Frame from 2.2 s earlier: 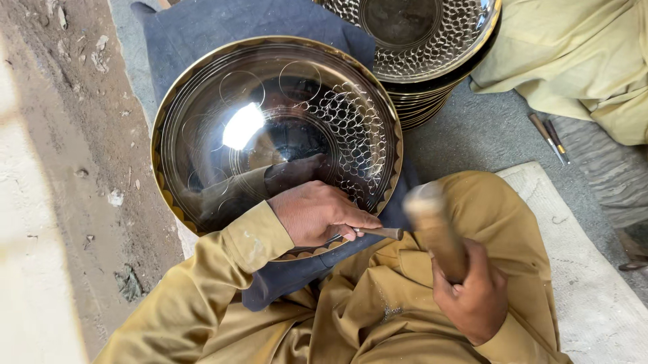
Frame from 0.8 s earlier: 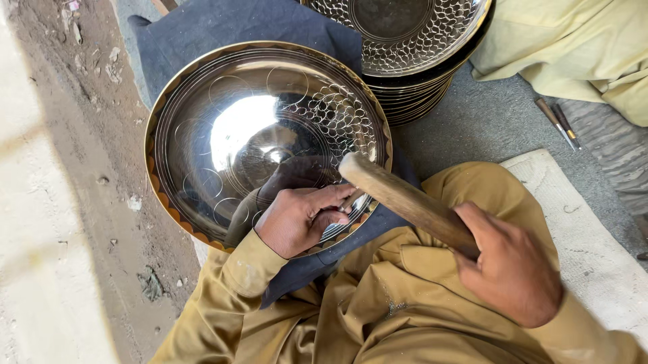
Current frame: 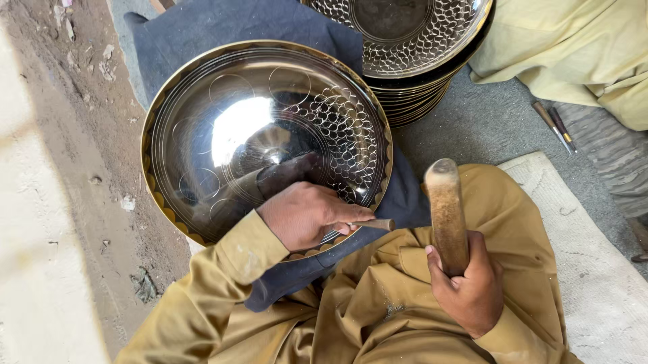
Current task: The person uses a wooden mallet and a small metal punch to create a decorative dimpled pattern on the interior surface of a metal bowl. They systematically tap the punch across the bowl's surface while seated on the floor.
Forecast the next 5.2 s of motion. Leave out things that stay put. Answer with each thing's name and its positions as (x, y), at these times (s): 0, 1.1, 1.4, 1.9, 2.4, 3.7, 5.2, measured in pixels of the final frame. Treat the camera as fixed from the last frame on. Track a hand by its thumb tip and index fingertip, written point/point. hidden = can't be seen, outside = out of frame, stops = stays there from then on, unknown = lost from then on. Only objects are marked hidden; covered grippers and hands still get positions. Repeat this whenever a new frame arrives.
wooden mallet stick: (449, 227) (405, 170) (408, 187) (436, 215) (421, 209) (412, 192) (399, 144)
small metal punch: (371, 223) (311, 197) (325, 191) (368, 210) (349, 201) (328, 197) (273, 200)
left hand: (338, 225)/(374, 215) (323, 213)/(307, 185) (327, 210)/(326, 179) (338, 216)/(372, 201) (323, 216)/(347, 190) (324, 210)/(328, 179) (298, 208)/(280, 206)
right hand: (430, 252)/(443, 233) (451, 184)/(431, 152) (451, 225)/(442, 178) (437, 247)/(456, 233) (432, 244)/(443, 211) (448, 230)/(449, 193) (423, 192)/(429, 151)

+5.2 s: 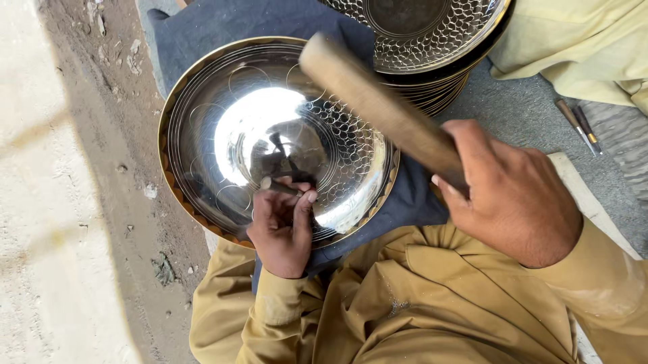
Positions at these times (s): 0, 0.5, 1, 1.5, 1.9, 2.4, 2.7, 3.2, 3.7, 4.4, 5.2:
wooden mallet stick: (410, 131) (348, 137) (417, 178) (434, 193) (418, 208) (411, 157) (366, 134) (403, 156) (339, 137) (267, 130) (396, 159)
small metal punch: (282, 188) (281, 188) (321, 184) (360, 186) (355, 184) (297, 185) (276, 205) (320, 190) (294, 196) (270, 226) (323, 183)
left hand: (307, 196)/(290, 194) (310, 190)/(290, 190) (321, 194)/(322, 164) (340, 201)/(368, 177) (330, 195)/(360, 172) (311, 193)/(300, 178) (299, 219)/(284, 200) (327, 214)/(318, 178) (312, 212)/(293, 190) (302, 222)/(279, 229) (325, 210)/(321, 174)
right hand: (435, 182)/(442, 138) (398, 131)/(378, 109) (463, 205)/(461, 170) (440, 232)/(457, 210) (428, 231)/(445, 214) (433, 173)/(407, 133) (385, 170)/(390, 111) (433, 192)/(435, 151) (382, 157)/(350, 125) (287, 167)/(283, 145) (417, 181)/(411, 143)

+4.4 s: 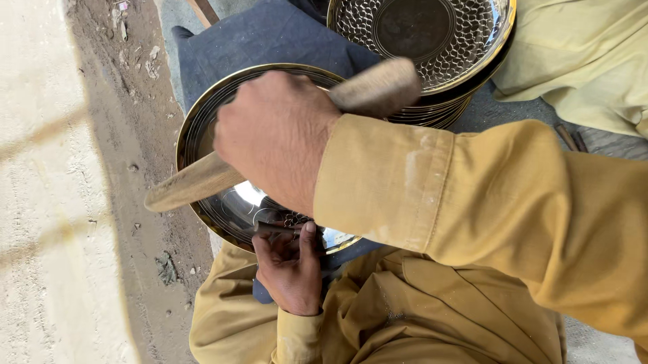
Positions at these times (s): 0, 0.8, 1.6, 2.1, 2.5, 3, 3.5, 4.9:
wooden mallet stick: (278, 136) (405, 169) (451, 241) (452, 212) (428, 212) (408, 196) (398, 159) (513, 218)
small metal punch: (277, 230) (331, 189) (367, 218) (363, 202) (352, 194) (311, 197) (301, 202) (227, 240)
left hand: (309, 226)/(286, 233) (332, 215)/(329, 180) (350, 229)/(376, 210) (352, 218)/(372, 189) (345, 215)/(351, 185) (324, 221)/(309, 189) (318, 218)/(295, 195) (251, 248)/(223, 231)
right hand: (297, 173)/(293, 152) (425, 191)/(420, 154) (439, 261)/(453, 237) (456, 246)/(471, 220) (453, 248)/(460, 218) (438, 233)/(433, 189) (394, 161)/(373, 140) (521, 191)/(519, 181)

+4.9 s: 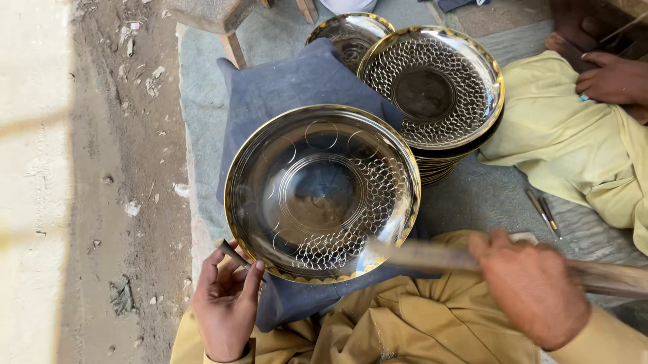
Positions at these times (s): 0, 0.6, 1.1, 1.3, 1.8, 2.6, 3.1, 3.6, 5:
wooden mallet stick: (496, 266) (452, 232) (412, 196) (412, 188) (398, 213) (369, 180) (412, 202) (426, 239) (415, 230)
small metal punch: (236, 256) (205, 341) (271, 253) (312, 235) (324, 234) (319, 234) (321, 231) (356, 235) (344, 233)
shiny gold-rimmed metal bowl, partly patterned: (322, 194) (332, 241) (334, 205) (331, 192) stops
left hand: (258, 267)/(233, 247) (226, 267)/(200, 264) (294, 269)/(270, 236) (332, 258)/(314, 223) (330, 254)/(326, 229) (333, 252)/(317, 231) (339, 251)/(327, 228) (352, 253)/(360, 225) (341, 251)/(346, 219)
right hand: (503, 245)/(502, 236) (438, 256)/(445, 235) (412, 230)/(419, 215) (410, 220)/(434, 197) (430, 229)/(412, 191) (386, 189)/(367, 164) (443, 214)/(412, 184) (446, 274)/(450, 242) (437, 257)/(433, 226)

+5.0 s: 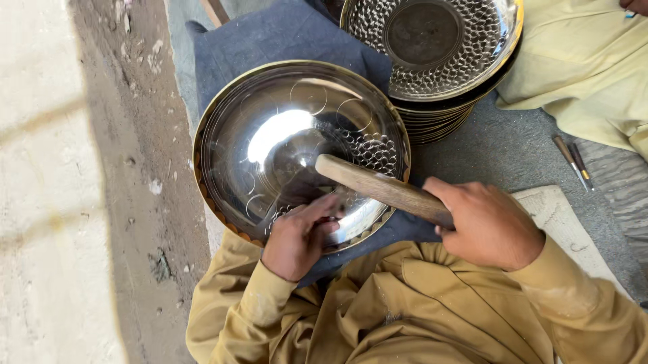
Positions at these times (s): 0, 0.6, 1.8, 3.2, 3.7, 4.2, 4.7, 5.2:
wooden mallet stick: (405, 197) (406, 182) (377, 145) (371, 162) (329, 135) (414, 166) (365, 147) (315, 134)
small metal punch: (329, 207) (313, 202) (300, 212) (310, 210) (290, 220) (322, 203) (299, 219) (289, 221)
left hand: (328, 225)/(329, 192) (329, 224)/(314, 194) (323, 223)/(297, 204) (328, 228)/(311, 203) (320, 227)/(292, 222) (335, 221)/(320, 196) (324, 224)/(297, 217) (323, 225)/(294, 221)
right hand: (430, 226)/(425, 192) (428, 196)/(410, 165) (374, 157)/(359, 142) (410, 186)/(391, 159) (327, 143)/(319, 126) (436, 179)/(406, 157) (355, 162)/(359, 149) (316, 157)/(315, 140)

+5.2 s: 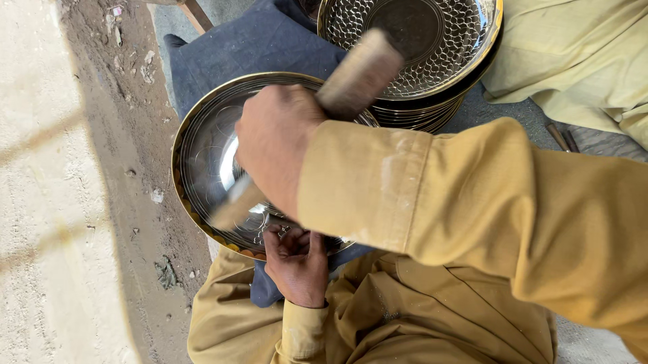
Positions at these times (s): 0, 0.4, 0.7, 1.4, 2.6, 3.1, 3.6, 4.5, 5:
wooden mallet stick: (299, 136) (326, 125) (400, 148) (423, 158) (455, 242) (455, 241) (443, 239) (421, 157) (403, 161)
small metal punch: (286, 223) (295, 218) (310, 209) (335, 199) (383, 221) (387, 234) (390, 228) (314, 199) (318, 197)
left hand: (319, 225)/(291, 223) (325, 222)/(302, 215) (333, 219)/(313, 196) (343, 225)/(334, 189) (361, 231)/(386, 214) (363, 239)/(393, 227) (370, 232)/(398, 220) (333, 212)/(314, 195) (338, 214)/(320, 191)
right hand: (301, 159)/(299, 143) (310, 128)/(301, 107) (395, 160)/(389, 153) (450, 190)/(451, 151) (462, 267)/(478, 240) (459, 264)/(477, 245) (451, 265)/(463, 243) (431, 174)/(405, 146) (442, 176)/(406, 139)

